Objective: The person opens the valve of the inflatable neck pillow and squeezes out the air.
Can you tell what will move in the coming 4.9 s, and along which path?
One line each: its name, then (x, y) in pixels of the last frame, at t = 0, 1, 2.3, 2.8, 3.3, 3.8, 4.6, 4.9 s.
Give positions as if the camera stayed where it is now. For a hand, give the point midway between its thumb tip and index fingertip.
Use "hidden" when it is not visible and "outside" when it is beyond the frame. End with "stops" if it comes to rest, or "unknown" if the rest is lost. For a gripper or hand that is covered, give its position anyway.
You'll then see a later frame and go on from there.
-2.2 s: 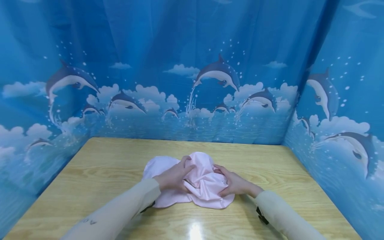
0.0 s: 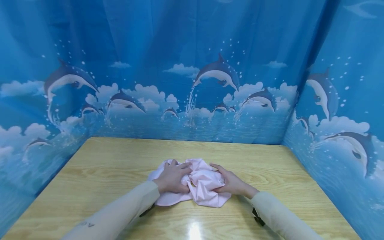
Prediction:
left hand: (191, 180) (197, 177) (200, 183) (198, 181) (198, 182) (202, 179) (199, 188) (199, 190)
right hand: (211, 178) (211, 176) (211, 176) (213, 180) (211, 184) (211, 185) (214, 186) (214, 187)

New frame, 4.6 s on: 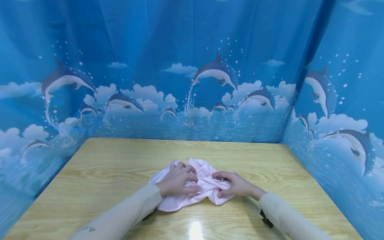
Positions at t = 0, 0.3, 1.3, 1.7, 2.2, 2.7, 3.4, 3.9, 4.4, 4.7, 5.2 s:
left hand: (198, 187) (198, 189) (202, 179) (200, 180) (198, 185) (200, 181) (198, 185) (199, 185) (198, 185) (198, 185) (190, 183)

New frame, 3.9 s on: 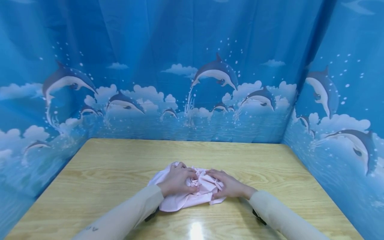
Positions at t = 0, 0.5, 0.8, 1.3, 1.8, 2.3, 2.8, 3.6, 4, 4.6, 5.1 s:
left hand: (199, 186) (198, 185) (198, 186) (190, 184) (182, 190) (184, 189) (186, 187) (187, 186) (181, 188) (179, 192) (182, 190)

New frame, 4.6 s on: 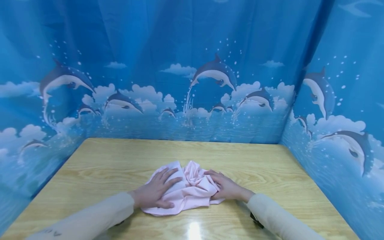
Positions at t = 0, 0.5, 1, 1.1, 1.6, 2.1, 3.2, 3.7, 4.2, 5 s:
left hand: (177, 192) (180, 190) (184, 189) (184, 190) (187, 188) (195, 184) stops

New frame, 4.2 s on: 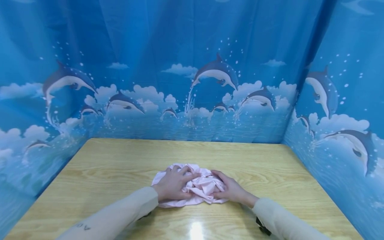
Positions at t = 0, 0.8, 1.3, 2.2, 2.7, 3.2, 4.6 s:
left hand: (197, 185) (195, 185) (197, 185) (196, 187) (197, 186) (192, 187) (182, 186)

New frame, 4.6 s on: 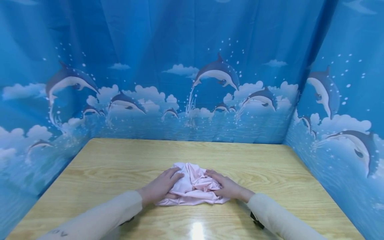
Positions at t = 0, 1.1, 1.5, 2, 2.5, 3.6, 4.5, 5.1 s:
left hand: (183, 185) (194, 183) (194, 184) (195, 184) (195, 183) (187, 185) (186, 186) (183, 186)
right hand: (208, 183) (206, 184) (206, 184) (205, 183) (205, 182) (211, 174) stops

